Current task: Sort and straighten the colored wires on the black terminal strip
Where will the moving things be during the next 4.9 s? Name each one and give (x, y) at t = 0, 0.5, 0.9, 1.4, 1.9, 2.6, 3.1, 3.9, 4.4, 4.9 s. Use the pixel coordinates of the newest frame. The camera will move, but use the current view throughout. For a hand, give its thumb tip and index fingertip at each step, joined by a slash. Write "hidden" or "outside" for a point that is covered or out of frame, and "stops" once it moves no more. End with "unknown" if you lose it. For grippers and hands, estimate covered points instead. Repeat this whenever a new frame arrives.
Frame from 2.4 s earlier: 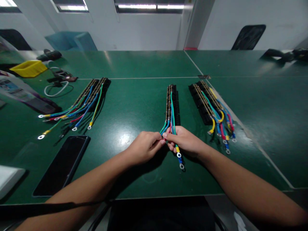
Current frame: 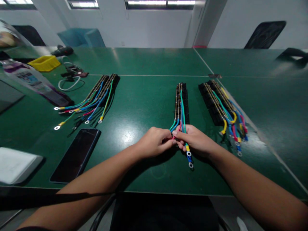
black terminal strip with colored wires: (181, 108) (181, 109) (181, 109) (181, 109) (182, 107) (186, 106) stops
left hand: (176, 142)/(170, 145) (175, 141)/(169, 144) (176, 142)/(169, 144) (171, 137)/(165, 140) (157, 123)/(158, 123) (180, 156)/(169, 145) (172, 140)/(167, 143) (172, 139)/(167, 142) (172, 142)/(169, 141) (172, 140)/(169, 144)

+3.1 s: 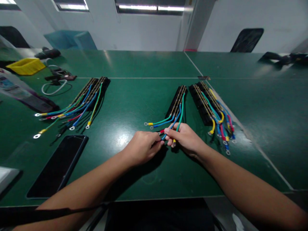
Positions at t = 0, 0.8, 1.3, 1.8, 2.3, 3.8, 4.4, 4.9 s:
right hand: (163, 130)/(167, 134) (163, 134)/(166, 138) stops

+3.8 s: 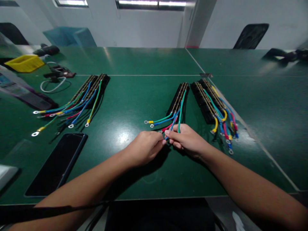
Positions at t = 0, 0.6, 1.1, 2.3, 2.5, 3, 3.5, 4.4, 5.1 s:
left hand: (165, 141)/(161, 147) (165, 141)/(162, 146) (165, 142)/(162, 147) (171, 140)/(172, 147) (172, 141)/(169, 147) (176, 136)/(178, 143) (177, 135)/(181, 140) (175, 136)/(181, 142) (176, 137)/(181, 142)
right hand: (164, 131)/(169, 138) (164, 132)/(167, 137) (165, 131)/(167, 138) (166, 130)/(167, 135) (167, 129)/(168, 135) stops

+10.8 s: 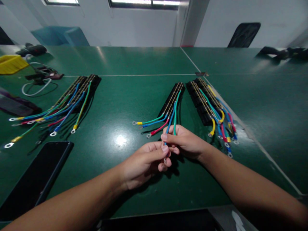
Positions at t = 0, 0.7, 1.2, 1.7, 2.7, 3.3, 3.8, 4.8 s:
left hand: (170, 147)/(176, 155) (171, 148)/(178, 153) (171, 146)/(179, 152) (172, 147)/(178, 153) (172, 147)/(177, 152) (168, 148)/(163, 157) (162, 150)/(156, 153) (158, 148)/(157, 153)
right hand: (160, 138)/(165, 146) (160, 137)/(164, 145) (161, 137)/(165, 145) (160, 137)/(165, 144) (159, 137)/(164, 145) (160, 133)/(165, 141) (159, 132)/(162, 140) (159, 139)/(161, 141)

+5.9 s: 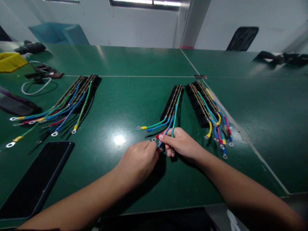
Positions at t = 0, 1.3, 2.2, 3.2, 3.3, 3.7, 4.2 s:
left hand: (157, 151)/(155, 153) (159, 149)/(157, 154) (160, 150)/(158, 154) (161, 152)/(157, 154) (162, 153)/(157, 154) (165, 152)/(157, 157) (164, 149)/(164, 158)

